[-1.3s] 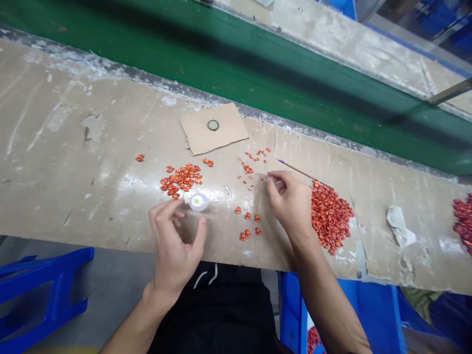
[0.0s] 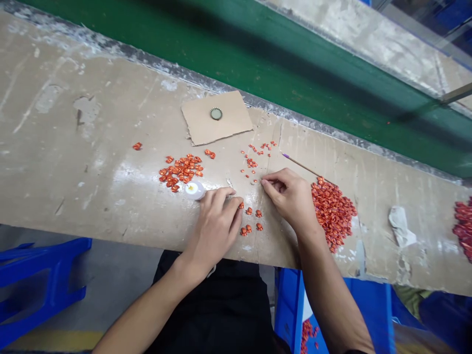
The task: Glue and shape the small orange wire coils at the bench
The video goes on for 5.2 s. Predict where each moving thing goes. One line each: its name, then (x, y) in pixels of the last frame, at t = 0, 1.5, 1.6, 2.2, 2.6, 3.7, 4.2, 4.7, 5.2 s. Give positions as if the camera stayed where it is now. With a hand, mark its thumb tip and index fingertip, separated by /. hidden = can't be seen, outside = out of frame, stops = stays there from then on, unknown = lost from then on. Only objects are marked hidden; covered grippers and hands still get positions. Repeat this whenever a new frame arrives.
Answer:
left hand: (238, 210)/(245, 204) (242, 204)/(248, 201) stops
right hand: (265, 181)/(261, 182) (265, 197)/(259, 198) (269, 201)/(261, 200) (263, 202)/(260, 204) (250, 201)/(248, 204) (237, 203)/(250, 202) (239, 204)/(249, 203) (249, 203)/(248, 205) (248, 204)/(250, 205)

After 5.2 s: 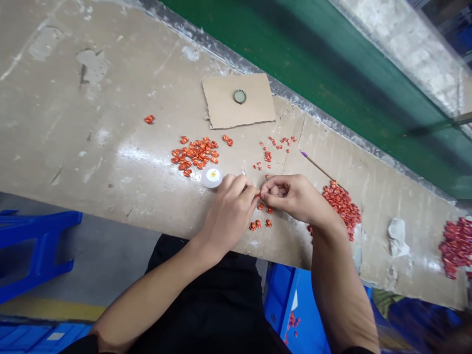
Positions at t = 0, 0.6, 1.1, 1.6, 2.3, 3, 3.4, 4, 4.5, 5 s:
right hand: (262, 199)/(262, 200) (308, 174)/(307, 186) (315, 189)/(309, 195) (260, 201)/(264, 203) (252, 198)/(269, 197) (258, 199)/(269, 195) (262, 198)/(266, 196) (263, 201)/(257, 197) (263, 206)/(264, 199) (271, 194)/(269, 191)

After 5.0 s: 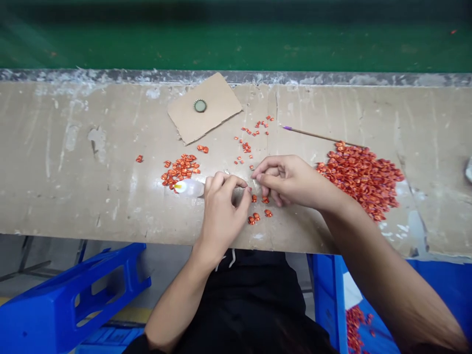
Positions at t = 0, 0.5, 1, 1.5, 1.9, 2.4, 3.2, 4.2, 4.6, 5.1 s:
left hand: (246, 188)/(250, 190) (249, 189)/(251, 191) (252, 186)/(246, 189) (245, 185)/(244, 187) (243, 191)/(246, 184) (246, 192)/(248, 187) (248, 200)/(247, 201) (244, 197)/(245, 195) (247, 196)/(247, 198) (255, 192)/(255, 179)
right hand: (257, 184)/(255, 182) (259, 183)/(259, 188) (260, 186)/(255, 190) (251, 184)/(244, 186) (251, 187)/(245, 188) (251, 190)/(246, 195) (252, 193)/(246, 201) (249, 196)/(247, 198) (250, 196)/(249, 199) (254, 188)/(261, 189)

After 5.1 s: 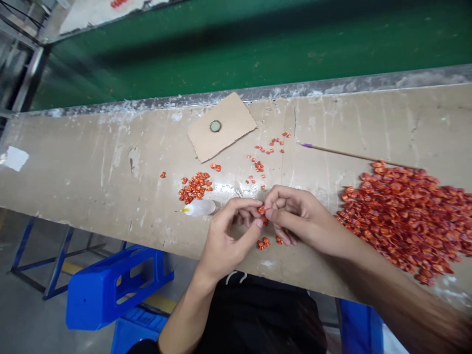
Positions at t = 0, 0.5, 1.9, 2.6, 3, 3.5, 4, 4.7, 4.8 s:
small orange coil piece: (262, 209) (264, 210) (256, 218) (273, 193) hidden hidden hidden hidden hidden
left hand: (262, 219)/(262, 206) (262, 216)/(267, 208) (262, 218)/(257, 219) (253, 215)/(252, 198) (250, 216)/(258, 208) (255, 226)/(269, 215) (259, 224)/(268, 217) stops
right hand: (259, 217)/(268, 217) (266, 213)/(273, 218) (261, 228)/(260, 239) (280, 204)/(275, 206) (420, 202)/(423, 208) (270, 188)/(266, 188) (266, 177)/(262, 178) (288, 203)/(277, 198) (283, 201)/(280, 197)

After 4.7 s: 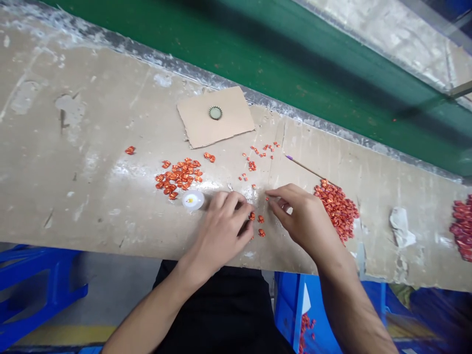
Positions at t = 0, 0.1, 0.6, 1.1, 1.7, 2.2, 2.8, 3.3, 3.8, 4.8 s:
left hand: (248, 218)/(254, 213) (248, 219)/(254, 212) (248, 218)/(255, 213) (248, 218)/(255, 213) (249, 217)/(255, 212) (249, 216)/(254, 213) (250, 215)/(253, 216) (247, 213)/(253, 211) (255, 221)/(262, 215) (259, 218)/(260, 216)
right hand: (274, 201)/(263, 196) (269, 199)/(266, 195) (270, 204)/(265, 208) (266, 209)/(259, 212) (268, 212)/(266, 215) (254, 216)/(254, 218) (252, 217)/(267, 216) (256, 166)/(255, 167) (260, 185)/(260, 187) (262, 204)/(266, 208)

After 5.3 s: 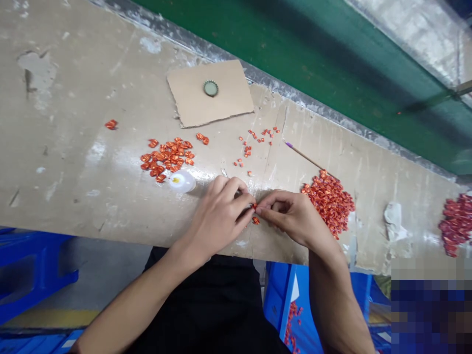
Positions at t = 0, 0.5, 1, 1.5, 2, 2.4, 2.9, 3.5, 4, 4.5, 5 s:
left hand: (252, 206)/(253, 205) (252, 206)/(253, 205) (251, 205)/(252, 204) (250, 205)/(252, 204) (253, 225)/(252, 220) (253, 223)/(252, 221) (250, 225)/(250, 222) (249, 224)/(250, 222) (249, 225)/(251, 223) (266, 254)/(273, 254) (275, 289)/(281, 296)
right hand: (252, 210)/(258, 214) (250, 201)/(266, 203) (246, 152)/(243, 150) (267, 196)/(263, 199) (274, 209)/(270, 206) (273, 217)/(271, 220) (274, 221)/(267, 221) (270, 224)/(263, 224) (276, 218)/(273, 214) (280, 248)/(274, 271) (260, 278)/(269, 279)

